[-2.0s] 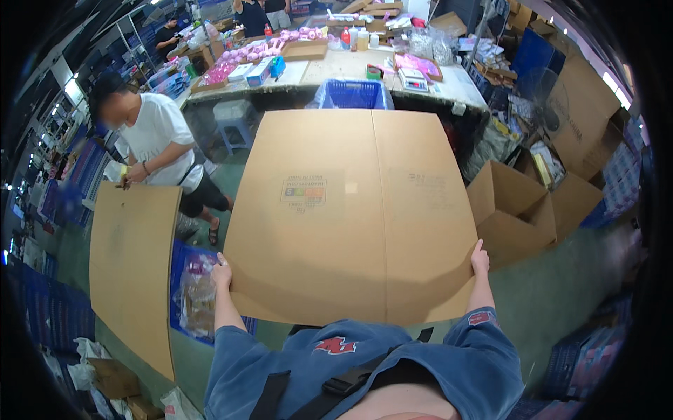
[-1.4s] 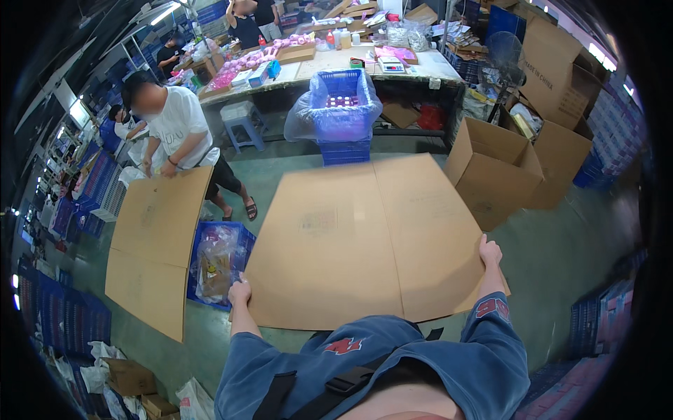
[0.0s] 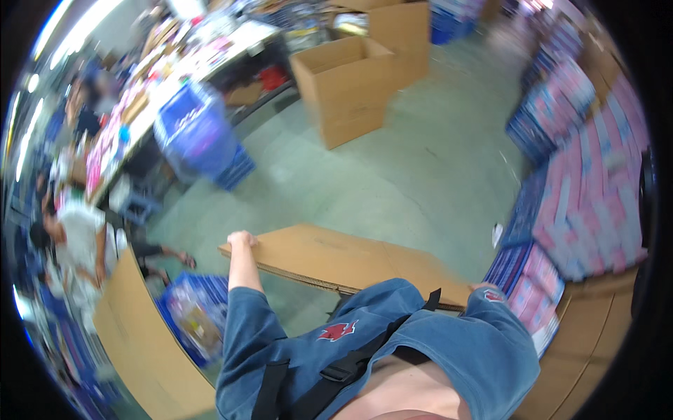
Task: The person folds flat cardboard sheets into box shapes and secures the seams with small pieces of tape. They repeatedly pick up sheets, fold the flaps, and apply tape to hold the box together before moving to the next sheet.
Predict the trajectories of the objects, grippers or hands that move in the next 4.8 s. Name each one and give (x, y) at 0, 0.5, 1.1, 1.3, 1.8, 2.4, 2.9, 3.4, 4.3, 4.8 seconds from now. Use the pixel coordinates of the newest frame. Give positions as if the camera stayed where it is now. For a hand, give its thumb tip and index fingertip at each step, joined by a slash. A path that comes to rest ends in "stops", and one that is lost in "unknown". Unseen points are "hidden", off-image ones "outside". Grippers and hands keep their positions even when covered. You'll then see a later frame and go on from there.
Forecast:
flattened cardboard box stack: (352, 265) (397, 219) (426, 169) (437, 151) (451, 109) (443, 75) (433, 52) (425, 37) (379, 19) (379, 19)
left hand: (254, 240)/(246, 240) (299, 173)/(289, 176) (373, 112)/(368, 112) (399, 97)/(396, 97) (415, 69)/(413, 69) (385, 66)/(381, 69) (383, 59)/(376, 65) (387, 42)/(383, 48) (437, 77)/(435, 82) (466, 111)/(466, 117)
right hand: (469, 288)/(474, 290) (484, 269)/(484, 275) (491, 266)/(492, 279) (485, 261)/(484, 277) (502, 193)/(502, 208) (509, 96)/(516, 105) (480, 51)/(487, 55) (449, 28)/(453, 30) (420, 17)/(413, 16) (426, 46)/(419, 52)

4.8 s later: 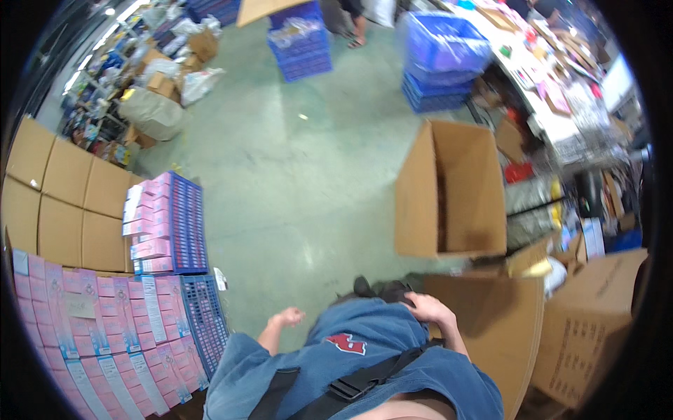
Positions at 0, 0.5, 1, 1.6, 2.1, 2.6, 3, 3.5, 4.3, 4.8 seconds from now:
piece of clear tape: hidden hidden (292, 74) (306, 15) outside outside outside outside outside (422, 7)
left hand: (303, 315)/(301, 315) (319, 153)/(323, 155) (290, 66)/(298, 70) (295, 9)/(293, 7) outside outside outside outside outside (427, 12)/(439, 11)
right hand: (398, 304)/(405, 296) (317, 156)/(324, 166) (290, 67)/(291, 71) (295, 16)/(294, 19) outside outside outside outside outside (421, 11)/(417, 13)

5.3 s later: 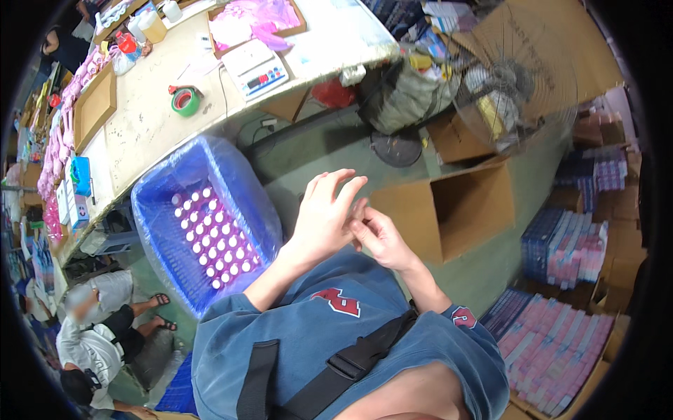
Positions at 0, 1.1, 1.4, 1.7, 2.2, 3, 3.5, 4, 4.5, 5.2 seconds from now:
purple fabric piece: (271, 40) (271, 40) (269, 31) (251, 18) hidden hidden hidden hidden hidden hidden
small white stick: hidden (182, 78) (182, 78) (182, 78) (182, 78) (169, 72) hidden hidden hidden hidden
white printed cards: hidden (202, 43) (202, 43) (202, 43) (202, 43) (202, 43) (202, 42) (221, 26) (228, 34) (228, 34)
small pink bottle: hidden hidden hidden (265, 32) (265, 32) (265, 32) (265, 32) (265, 32) (265, 32) (251, 28)
left hand: (360, 206)/(361, 182) (201, 90)/(188, 88) (211, 119)/(196, 123) (181, 154)/(182, 186) (183, 152)/(188, 177) (185, 154)/(190, 177) stops
right hand: (350, 225)/(345, 226) (294, 57)/(291, 35) (284, 50)/(288, 46) (269, 30)/(273, 27) (207, 79)/(205, 75) (173, 73)/(174, 70) (202, 42)/(211, 37) (237, 22)/(239, 18) (251, 29)/(252, 29) (260, 33)/(259, 22)

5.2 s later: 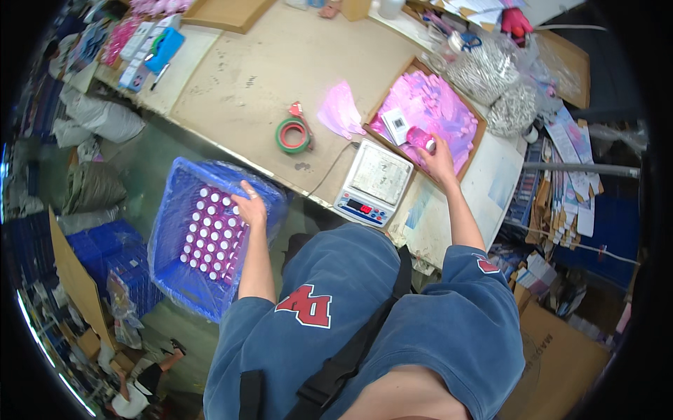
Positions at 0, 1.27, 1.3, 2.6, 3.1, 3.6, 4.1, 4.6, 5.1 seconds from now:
piece of clear tape: hidden (214, 409) (213, 410) (175, 406) (150, 391) (117, 367) (113, 371) (121, 382) (128, 392)
left hand: (245, 182)/(234, 195) (200, 406)/(197, 408) (199, 408)/(198, 411) (166, 399)/(155, 401) (141, 382)/(132, 383) (106, 359)/(103, 355) (101, 370)/(97, 350) (118, 387)/(104, 364) (135, 402)/(111, 382)
right hand: (421, 151)/(433, 135) (216, 410)/(212, 407) (215, 410)/(211, 408) (178, 405)/(182, 405) (153, 391)/(154, 391) (120, 368)/(120, 367) (113, 370)/(114, 366) (123, 379)/(125, 378) (135, 390)/(131, 388)

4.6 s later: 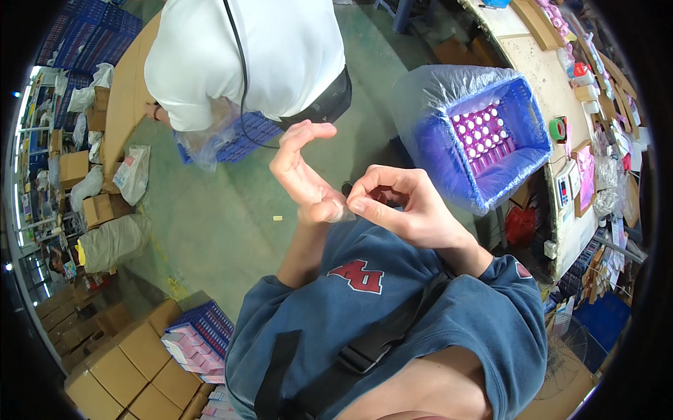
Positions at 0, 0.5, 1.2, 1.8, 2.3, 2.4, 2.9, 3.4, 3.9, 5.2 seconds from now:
piece of clear tape: (342, 212) (439, 243) (548, 235) (555, 225) (524, 174) (526, 178) (536, 195) (536, 204) (535, 220) (532, 223)
left hand: (324, 224)/(301, 128) (440, 284)/(430, 181) (544, 254)/(554, 181) (563, 204)/(543, 161) (534, 162)/(529, 154) (535, 168)/(531, 162) (537, 199)/(535, 180) (537, 198)/(529, 182) (535, 198)/(536, 191) (533, 194)/(527, 185)
right hand: (358, 207)/(355, 206) (446, 244)/(440, 235) (544, 238)/(548, 233) (555, 233)/(557, 225) (554, 208)/(558, 195) (550, 206)/(555, 190) (548, 200)/(546, 194) (552, 209)/(548, 209) (535, 225)/(530, 227) (532, 228)/(535, 226)

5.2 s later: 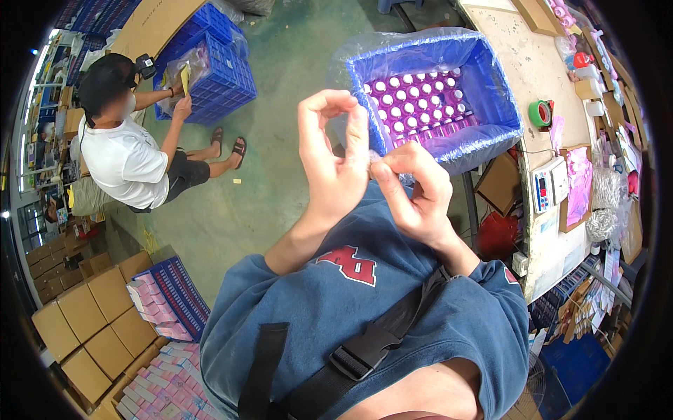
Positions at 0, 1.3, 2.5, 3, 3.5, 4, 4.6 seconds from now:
piece of clear tape: (366, 160) (451, 118) (424, 111) (398, 118) (395, 110) (408, 106) (439, 135)
left hand: (363, 112)/(343, 96) (355, 87)/(385, 84) (383, 116)/(350, 90) (382, 119)/(370, 98) (377, 119)/(366, 92) (390, 125)/(381, 95) (415, 149)/(415, 116)
right hand: (373, 171)/(377, 168) (432, 147)/(445, 118) (405, 143)/(422, 115) (405, 139)/(405, 123) (412, 132)/(416, 115) (428, 133)/(425, 130) (432, 149)/(425, 146)

